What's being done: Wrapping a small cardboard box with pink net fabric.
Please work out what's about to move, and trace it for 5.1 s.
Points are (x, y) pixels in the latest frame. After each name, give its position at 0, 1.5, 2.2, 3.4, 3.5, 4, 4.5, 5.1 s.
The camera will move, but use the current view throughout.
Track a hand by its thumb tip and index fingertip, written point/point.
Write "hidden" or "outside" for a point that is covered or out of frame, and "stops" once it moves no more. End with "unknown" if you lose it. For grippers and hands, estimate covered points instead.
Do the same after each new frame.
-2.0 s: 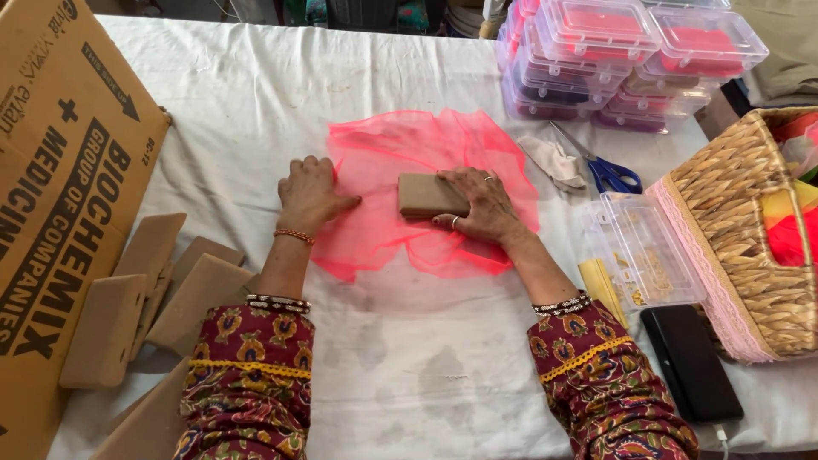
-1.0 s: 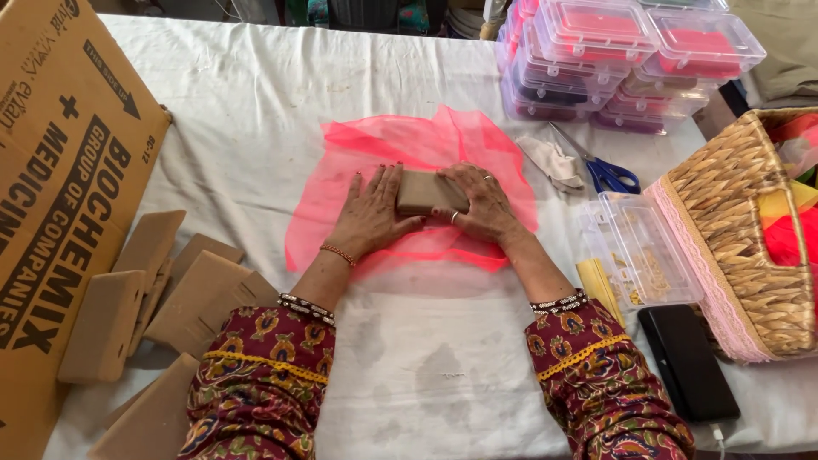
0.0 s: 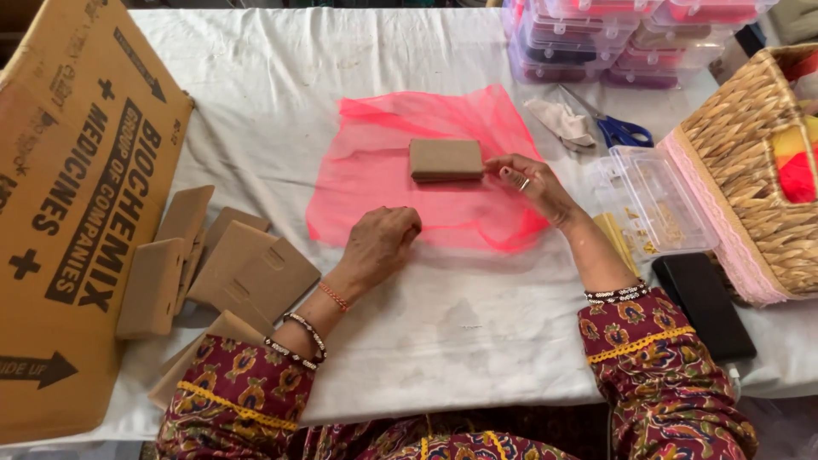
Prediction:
small brown cardboard box: (446, 160) (450, 179) (444, 221) stops
pink net fabric: (428, 172) (429, 155) (430, 189) (434, 191) (431, 192) (434, 192) (430, 232) (431, 232)
left hand: (416, 234)/(413, 231) (463, 203)/(455, 152) (407, 186)/(403, 163) (436, 153)/(427, 117) (427, 154)/(415, 129) (454, 150)/(455, 145) (470, 285)/(471, 284) (470, 295)/(479, 286)
right hand: (501, 171)/(487, 168) (496, 165)/(505, 144) (471, 192)/(477, 190) (457, 217)/(453, 195) (457, 214)/(455, 194) (511, 151)/(517, 128) (494, 167)/(494, 150) (545, 215)/(543, 207)

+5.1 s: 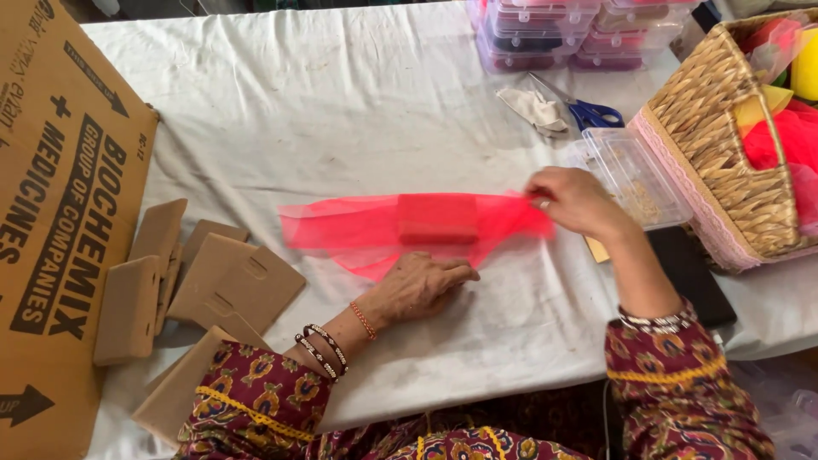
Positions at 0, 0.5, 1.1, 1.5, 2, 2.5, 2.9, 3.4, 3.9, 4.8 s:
small brown cardboard box: (437, 218) (437, 218) (435, 217) (429, 217) (432, 204) (440, 190) (452, 170) (450, 161) (463, 157) (420, 184)
pink net fabric: (419, 227) (421, 226) (418, 228) (428, 227) (428, 212) (434, 193) (447, 176) (452, 169) (465, 170) (428, 192)
left hand: (462, 289)/(471, 279) (457, 269)/(451, 260) (447, 309)/(457, 299) (425, 242)/(411, 188) (419, 217)/(406, 183) (412, 201)/(408, 184) (410, 181)/(397, 160) (435, 219)/(451, 169) (464, 228)/(460, 181) (441, 196)/(440, 189)
right hand: (532, 203)/(530, 195) (574, 227)/(581, 218) (441, 226)/(430, 205) (440, 246)/(429, 199) (467, 224)/(444, 187) (459, 204)/(454, 182) (451, 189)/(460, 173) (475, 180)/(463, 171) (475, 173)/(462, 164) (446, 209)/(435, 215)

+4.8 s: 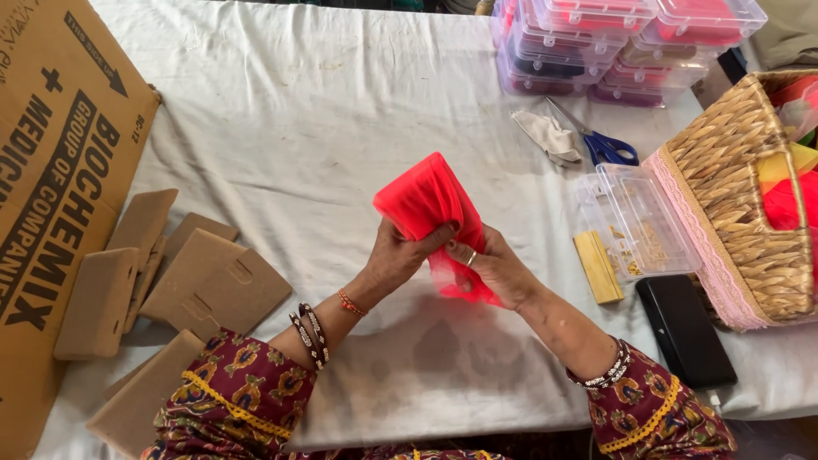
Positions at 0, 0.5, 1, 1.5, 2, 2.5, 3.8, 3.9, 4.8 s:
small brown cardboard box: (429, 208) (442, 225) (446, 220) (447, 224) (432, 221) (462, 261) (495, 234) (493, 234) (465, 239)
pink net fabric: (437, 220) (447, 235) (452, 232) (454, 237) (433, 218) (463, 260) (496, 233) (495, 233) (465, 237)
left hand: (451, 226)/(450, 218) (447, 233)/(448, 189) (449, 244)/(453, 222) (457, 272)/(459, 218) (438, 229)/(442, 225) (467, 269)/(467, 267) (469, 251)/(467, 244) (465, 245)/(461, 241) (460, 243)/(465, 224)
right hand: (454, 240)/(442, 243) (444, 247)/(435, 266) (453, 248)/(440, 262) (471, 226)/(439, 244) (490, 233)/(435, 255) (473, 225)/(475, 193) (517, 199)/(508, 197) (515, 201)/(510, 196) (488, 237)/(521, 186)

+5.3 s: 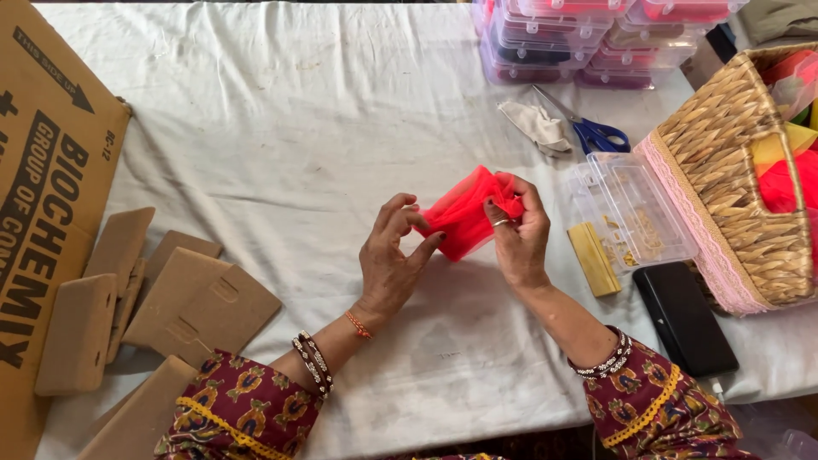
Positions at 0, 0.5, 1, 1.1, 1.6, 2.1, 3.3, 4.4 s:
small brown cardboard box: (467, 213) (469, 216) (468, 218) (468, 218) (468, 218) (466, 219) (450, 253) (439, 255)
pink net fabric: (469, 213) (470, 216) (469, 218) (469, 218) (468, 218) (466, 219) (450, 253) (439, 255)
left hand: (443, 234)/(422, 213) (444, 244)/(434, 230) (442, 239)/(429, 228) (442, 240)/(434, 230) (444, 239)/(425, 213) (442, 239)/(432, 208) (457, 263)/(458, 225) (448, 253)/(450, 231)
right hand: (485, 200)/(493, 179) (485, 209)/(495, 184) (483, 211)/(494, 187) (484, 211)/(494, 186) (483, 212)/(494, 187) (481, 211)/(490, 187) (435, 259)/(452, 212) (453, 230)/(442, 202)

